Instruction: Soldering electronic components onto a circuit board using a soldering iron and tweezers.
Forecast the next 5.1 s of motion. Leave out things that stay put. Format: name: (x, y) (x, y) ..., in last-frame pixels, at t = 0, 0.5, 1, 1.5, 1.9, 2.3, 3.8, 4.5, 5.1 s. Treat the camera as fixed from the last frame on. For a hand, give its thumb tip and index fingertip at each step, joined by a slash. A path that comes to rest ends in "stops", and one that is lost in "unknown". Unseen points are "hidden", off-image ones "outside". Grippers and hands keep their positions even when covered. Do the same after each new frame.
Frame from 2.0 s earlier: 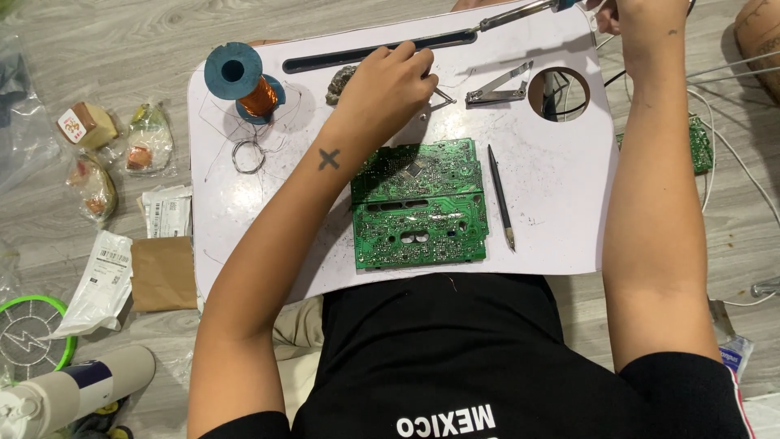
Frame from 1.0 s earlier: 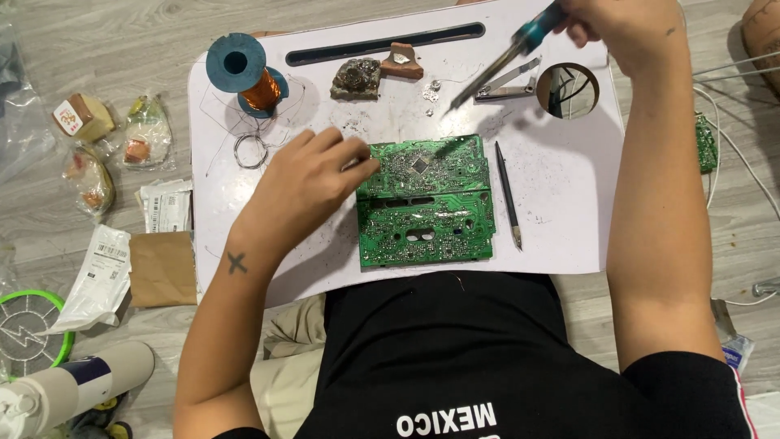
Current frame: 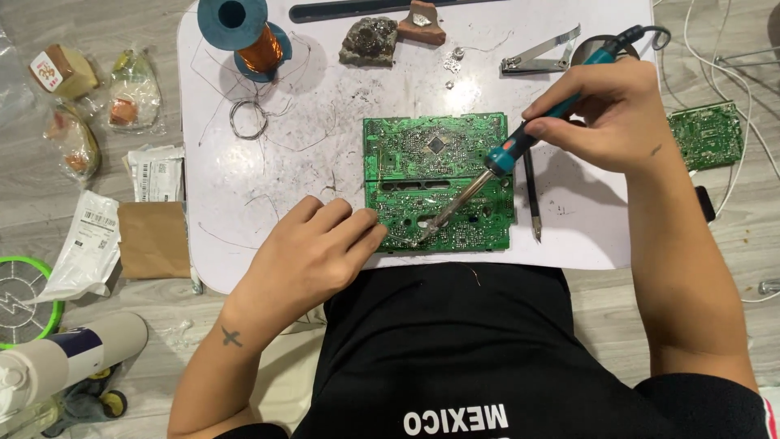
teal soldering iron: (505, 156) (528, 140) (538, 144) (542, 153) (534, 161) (527, 167) stops
left hand: (361, 233)/(376, 221) (366, 225)/(383, 206) (355, 220)/(375, 206) (401, 225)/(405, 214) (429, 224)/(434, 218) (424, 226)/(429, 220) (422, 228)/(427, 222) (422, 226)/(427, 220) (420, 218)/(418, 221)
right hand: (527, 131)/(535, 115) (556, 110)/(564, 93) (562, 105)/(574, 93) (567, 116)/(575, 103) (554, 127)/(562, 113) (547, 130)/(552, 120) stops

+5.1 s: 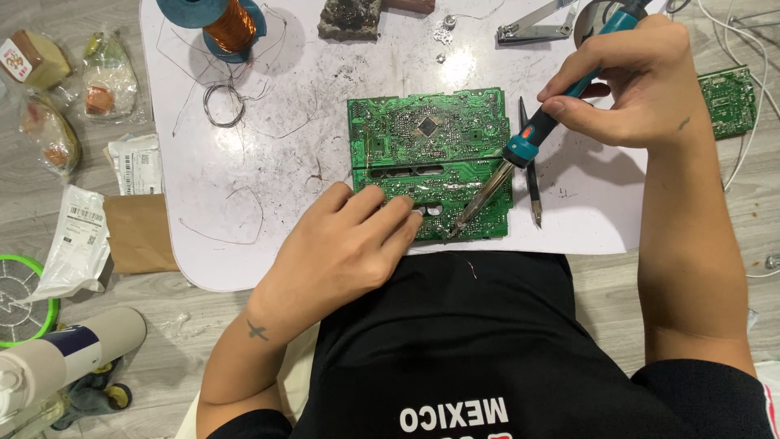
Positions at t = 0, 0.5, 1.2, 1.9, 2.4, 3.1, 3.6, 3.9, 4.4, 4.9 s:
teal soldering iron: (524, 148) (530, 143) (531, 136) (528, 129) (520, 141) stops
metal tweezers: hidden hidden (441, 43) (385, 52) (383, 54) (379, 48) stops
left hand: (406, 213)/(403, 216) (365, 151)/(374, 145) (431, 45)/(430, 30) (370, 49)/(367, 42) (364, 48)/(362, 47) (360, 48)/(359, 40) (360, 49)/(359, 41) (358, 45)/(357, 38) stops
right hand: (543, 109)/(552, 94) (552, 106)/(561, 87) (554, 99)/(560, 87) (554, 92)/(557, 74) (542, 105)/(546, 89) (542, 100)/(549, 89) (549, 100)/(554, 83) stops

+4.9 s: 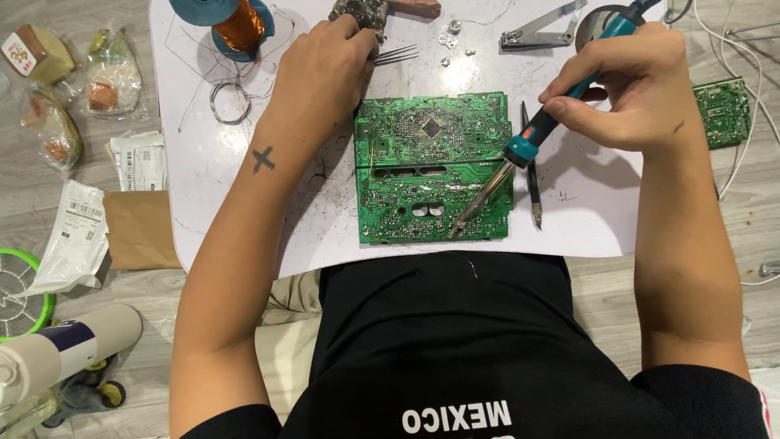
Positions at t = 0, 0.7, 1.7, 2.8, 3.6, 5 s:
teal soldering iron: (524, 148) (531, 145) (552, 91) (536, 66) (515, 76) (440, 129)
metal tweezers: (384, 57) (364, 67) stops
large green circuit board: (434, 167) (434, 167) (434, 167) (420, 163) (410, 162) (408, 154)
left hand: (366, 53)/(364, 43) (375, 150)/(368, 141) (302, 178)/(287, 171) (402, 246)/(349, 244) (389, 238)/(344, 227) (383, 231)/(345, 229)
right hand: (547, 110)/(552, 93) (555, 108)/(560, 91) (592, 46)/(606, 34) (582, 20)/(598, 19) (558, 34)/(571, 31) (468, 112)/(473, 91)

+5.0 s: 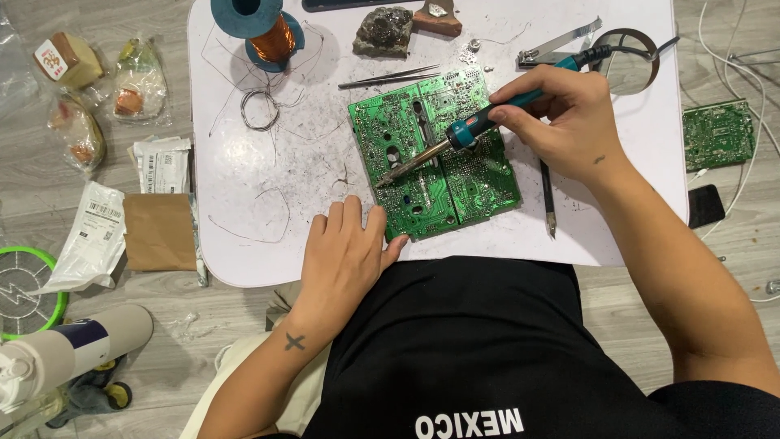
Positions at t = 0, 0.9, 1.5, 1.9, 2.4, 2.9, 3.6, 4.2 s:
left hand: (403, 229)/(368, 225) (403, 230)/(369, 221) (401, 232)/(369, 219) (402, 230)/(367, 222) (402, 230)/(367, 224) (401, 231)/(365, 216) (318, 118)/(324, 126) (384, 59)/(386, 53)

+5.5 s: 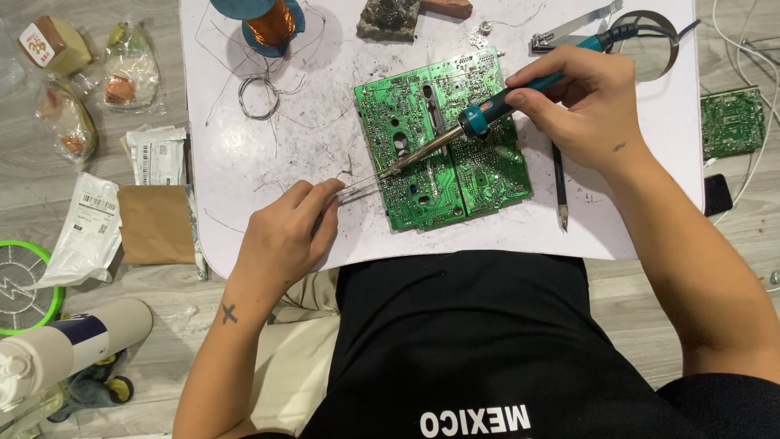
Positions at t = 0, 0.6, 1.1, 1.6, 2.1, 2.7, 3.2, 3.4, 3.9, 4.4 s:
teal soldering iron: (478, 118) (479, 118) (479, 119) (480, 119) (481, 118) (484, 116) (483, 117) (484, 117) (511, 74) outside
right hand: (508, 101)/(514, 84) (510, 99)/(515, 82) (508, 102)/(516, 81) (510, 99)/(517, 82) (511, 98)/(518, 81) (514, 96)/(522, 78) (514, 96)/(522, 78) (513, 96)/(521, 78) (547, 58)/(561, 46) outside

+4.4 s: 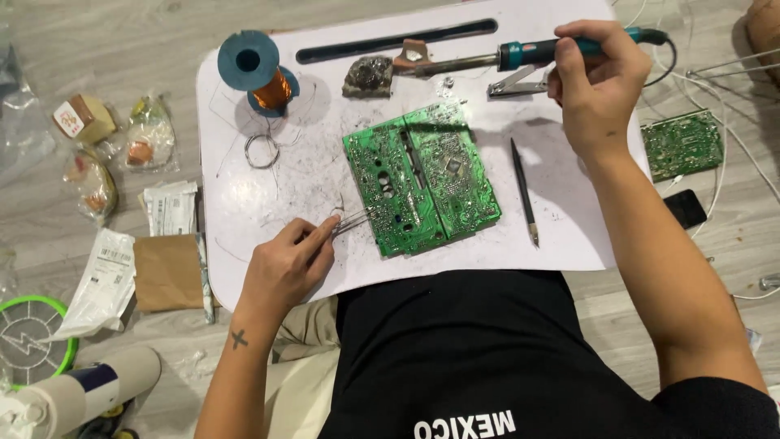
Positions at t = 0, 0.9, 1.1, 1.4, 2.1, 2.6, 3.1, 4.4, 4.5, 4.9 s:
teal soldering iron: (514, 55) (519, 6) (509, 14) (502, 22) (501, 36) (501, 39) stops
metal tweezers: (340, 227) (336, 225) (337, 225) (339, 223) (338, 224) (340, 221) (324, 217) (306, 220) stops
left hand: (325, 240)/(336, 214) (322, 239)/(334, 215) (322, 238)/(335, 212) (323, 237)/(334, 211) (322, 238)/(334, 214) (323, 235)/(337, 210) (316, 224)/(324, 204) (392, 254)/(378, 241) (390, 252)/(380, 243) (392, 251)/(378, 248)
right hand: (560, 45)/(561, 34) outside (546, 4)/outside (538, 22)/outside (544, 42)/outside (544, 45)/(536, 10) (583, 34)/(587, 52) (409, 207)/(406, 202) (406, 204)/(405, 196) (401, 197)/(401, 186)

